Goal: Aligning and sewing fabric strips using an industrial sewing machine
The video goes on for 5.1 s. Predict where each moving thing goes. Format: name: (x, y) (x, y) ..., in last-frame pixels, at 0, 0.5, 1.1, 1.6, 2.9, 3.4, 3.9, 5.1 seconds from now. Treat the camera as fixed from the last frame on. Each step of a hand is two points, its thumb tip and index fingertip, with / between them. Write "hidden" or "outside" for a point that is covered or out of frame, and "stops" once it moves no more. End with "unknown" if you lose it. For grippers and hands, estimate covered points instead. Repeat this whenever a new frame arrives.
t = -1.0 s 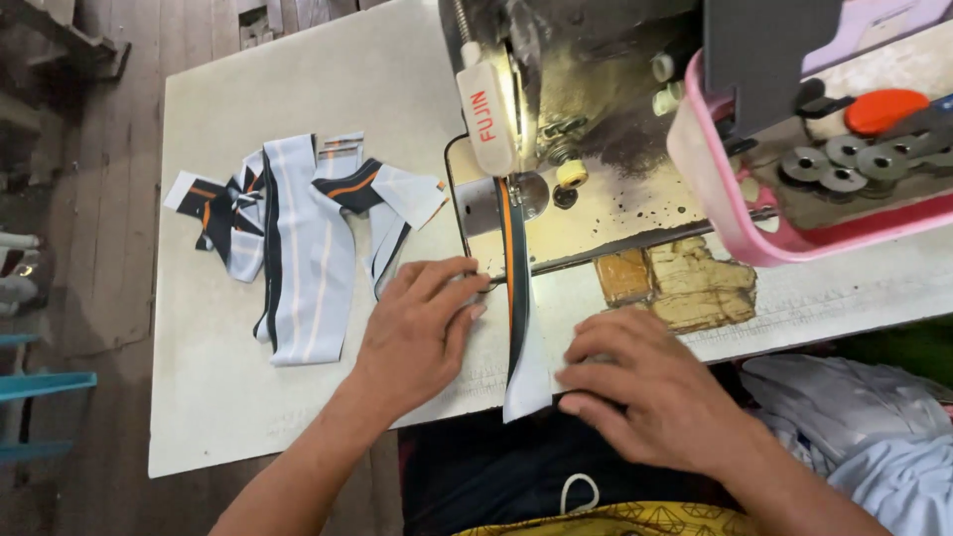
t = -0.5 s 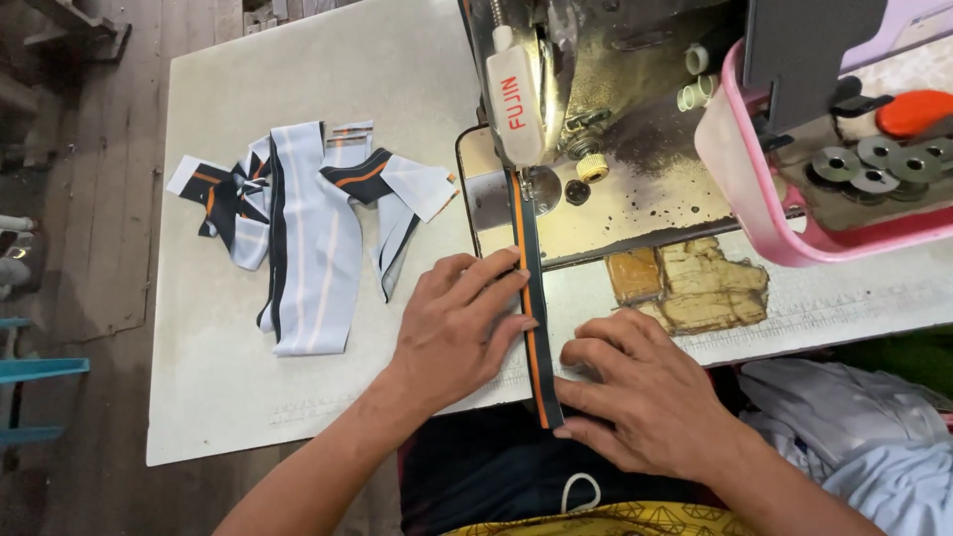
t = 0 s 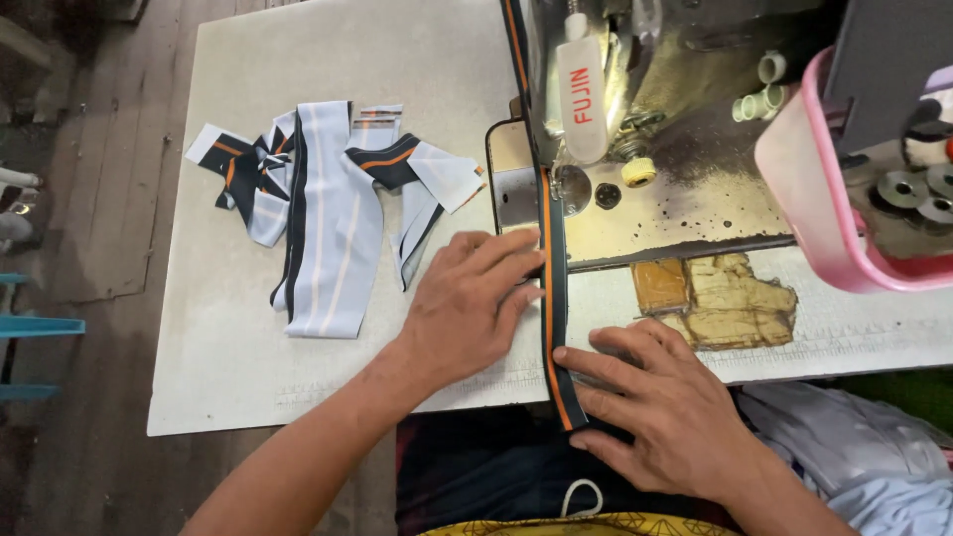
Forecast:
black fabric strip with orange stripe: (551, 238) (551, 223) (553, 199) (551, 189) (549, 190) (547, 187) (543, 181) (536, 135)
left hand: (537, 290)/(545, 258) (557, 299)/(551, 259) (547, 239)/(551, 208) (538, 209)/(548, 181) (551, 297)/(559, 279) (551, 297)/(557, 282) (553, 285)/(553, 251) (533, 243)/(552, 218)
right hand: (565, 437)/(582, 402) (568, 447)/(583, 403) (566, 406)/(577, 341) (560, 371)/(576, 316) (572, 397)/(567, 329) (570, 395)/(563, 323) (570, 403)/(563, 322) (583, 322)/(562, 256)

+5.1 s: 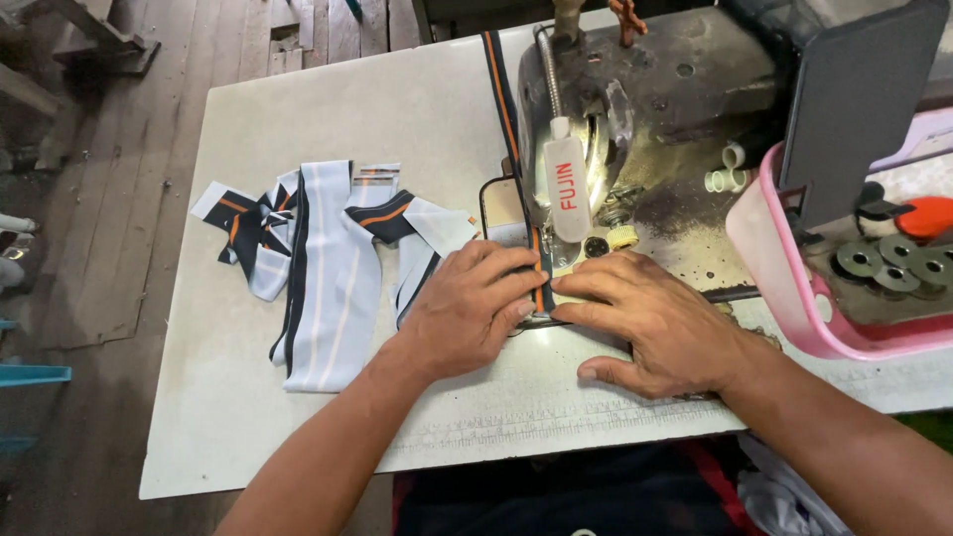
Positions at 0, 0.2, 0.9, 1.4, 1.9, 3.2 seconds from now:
black fabric strip with orange stripe: (527, 201) (525, 202) (526, 200) (526, 199) (525, 197) (515, 178)
left hand: (527, 301)/(545, 276) (525, 307)/(540, 289) (531, 318)/(541, 298) (535, 331)/(545, 305) (533, 332)/(540, 311) (536, 354)/(540, 317)

